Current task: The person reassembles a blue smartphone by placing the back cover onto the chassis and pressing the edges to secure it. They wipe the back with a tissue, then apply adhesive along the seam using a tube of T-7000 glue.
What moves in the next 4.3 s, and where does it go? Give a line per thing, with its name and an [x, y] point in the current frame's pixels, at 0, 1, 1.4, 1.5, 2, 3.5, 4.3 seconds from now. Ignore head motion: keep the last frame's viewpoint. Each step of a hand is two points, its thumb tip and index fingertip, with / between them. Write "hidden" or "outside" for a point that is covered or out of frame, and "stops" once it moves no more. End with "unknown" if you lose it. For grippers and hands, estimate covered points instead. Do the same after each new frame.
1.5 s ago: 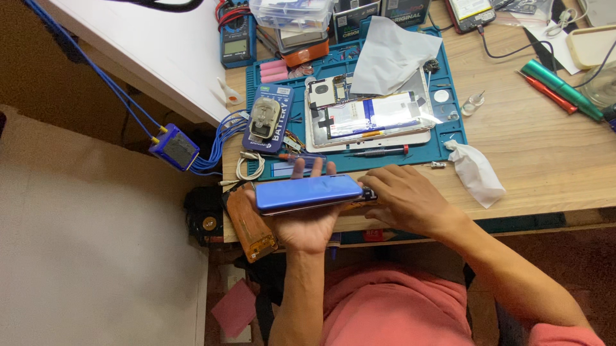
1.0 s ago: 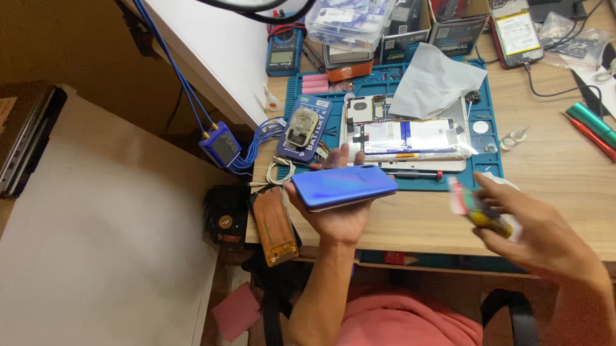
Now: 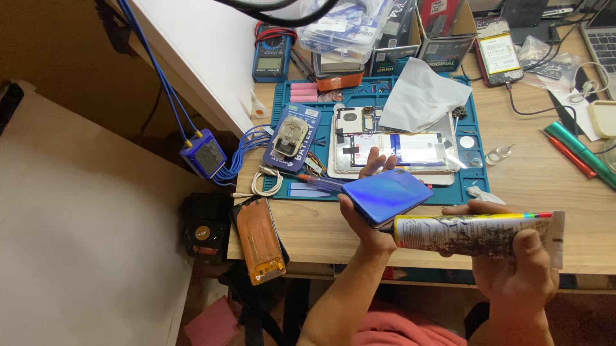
blue smartphone: [387, 196] [389, 197] [391, 199] [391, 199] [391, 202] [390, 206] [390, 209]
left hand: [339, 200]/[377, 161] [344, 202]/[378, 159] [343, 203]/[380, 158] [343, 203]/[381, 160] [341, 205]/[382, 163] [337, 209]/[383, 175] [338, 211]/[385, 178]
right hand: [528, 237]/[472, 209] [524, 239]/[471, 211] [525, 236]/[476, 207] [523, 235]/[472, 208] [518, 232]/[465, 207] [528, 229]/[473, 205] [524, 222]/[475, 204]

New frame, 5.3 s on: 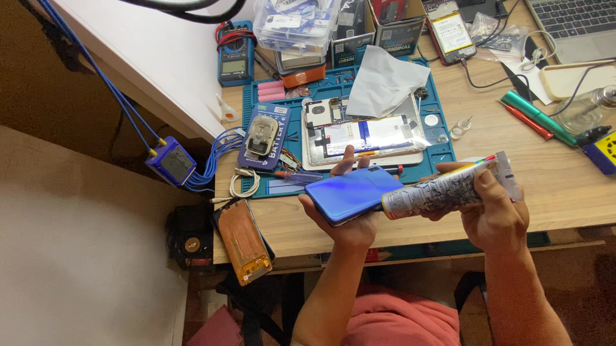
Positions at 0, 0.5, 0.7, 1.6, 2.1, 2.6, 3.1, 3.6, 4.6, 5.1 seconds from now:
blue smartphone: [353, 194] [351, 194] [350, 194] [349, 195] [347, 197] [347, 197] [346, 198] [341, 204] [335, 222] [353, 214]
T-7000 glue tube: [447, 189] [452, 186] [454, 185] [464, 182] [467, 182] [472, 181] [476, 181] [494, 166] hidden hidden
left hand: [302, 202]/[349, 164] [299, 202]/[346, 162] [297, 202]/[348, 159] [292, 200]/[346, 165] [289, 203]/[342, 168] [287, 203]/[340, 167] [286, 204]/[340, 167] [278, 207]/[335, 174] [273, 210]/[324, 176] [305, 177]/[361, 161]
right hand: [481, 176]/[442, 174] [483, 172]/[446, 170] [486, 170]/[447, 169] [494, 164]/[456, 167] [497, 166]/[461, 166] [501, 165]/[464, 165] [504, 163]/[466, 166] [519, 142]/[502, 143] [366, 277]/[339, 183] [377, 260]/[347, 166]

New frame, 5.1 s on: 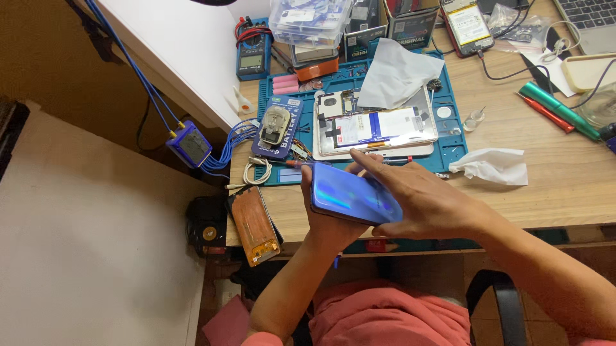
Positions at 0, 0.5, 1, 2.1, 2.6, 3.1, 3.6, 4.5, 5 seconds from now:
blue smartphone: [355, 195] [361, 186] [358, 190] [328, 187] [311, 176] [320, 176] [322, 182] stops
T-7000 glue tube: hidden hidden [394, 201] [394, 201] [382, 183] [467, 205] [440, 221] [433, 217] [435, 216]
left hand: [310, 159]/[366, 146] [308, 202]/[344, 156] [364, 223]/[350, 170] [318, 204]/[320, 169] [281, 185]/[311, 155] [297, 187]/[318, 153] [299, 192]/[318, 158] stops
right hand: [378, 241]/[350, 148] [382, 238]/[368, 140] [379, 240]/[366, 142] [395, 177]/[396, 146] [393, 210]/[394, 178] [491, 232]/[475, 191] [491, 237]/[450, 211] [484, 231]/[444, 208] [482, 229]/[444, 207]

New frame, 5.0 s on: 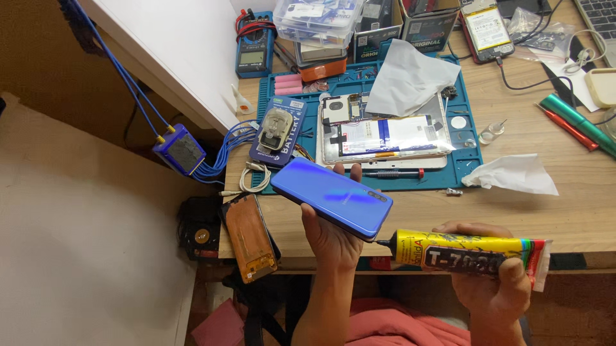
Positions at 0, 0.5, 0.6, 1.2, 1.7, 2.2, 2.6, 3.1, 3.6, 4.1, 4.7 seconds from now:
blue smartphone: [331, 198] [333, 198] [334, 198] [335, 199] [336, 201] [336, 200] [336, 202] [336, 202] stops
T-7000 glue tube: [469, 256] [473, 255] [474, 255] [478, 255] [478, 254] [478, 253] [480, 253] [482, 251] [501, 250] [504, 253] [500, 242]
left hand: [306, 211]/[328, 171] [308, 213]/[328, 171] [308, 213]/[329, 172] [309, 212]/[332, 172] [309, 214]/[331, 174] [309, 214]/[331, 173] [309, 215]/[331, 173] [308, 216]/[329, 174] [304, 220]/[332, 174] [304, 222]/[339, 177] [309, 220]/[338, 180]
right hand: [514, 265]/[466, 233] [516, 264]/[470, 233] [518, 265]/[470, 234] [519, 264]/[473, 235] [517, 262]/[471, 234] [517, 260]/[473, 233] [517, 260]/[473, 232] [516, 258]/[472, 231] [547, 257]/[496, 228] [547, 256]/[498, 228] [543, 247]/[495, 220]

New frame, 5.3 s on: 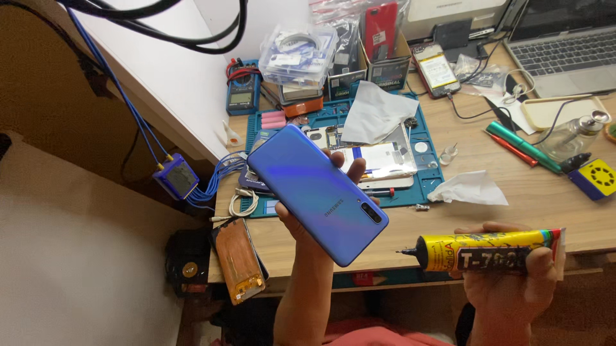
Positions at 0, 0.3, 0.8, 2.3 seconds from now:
blue smartphone: [318, 194] [329, 191] [333, 215] [323, 215]
T-7000 glue tube: [489, 253] [508, 262] [494, 268] [454, 255]
left hand: [281, 214]/[324, 157] [282, 215]/[341, 147] [298, 231]/[338, 180] [293, 227]/[330, 186]
right hand: [541, 257]/[538, 247] [570, 270]/[558, 251] [552, 278]/[554, 248] [496, 258]/[459, 238]

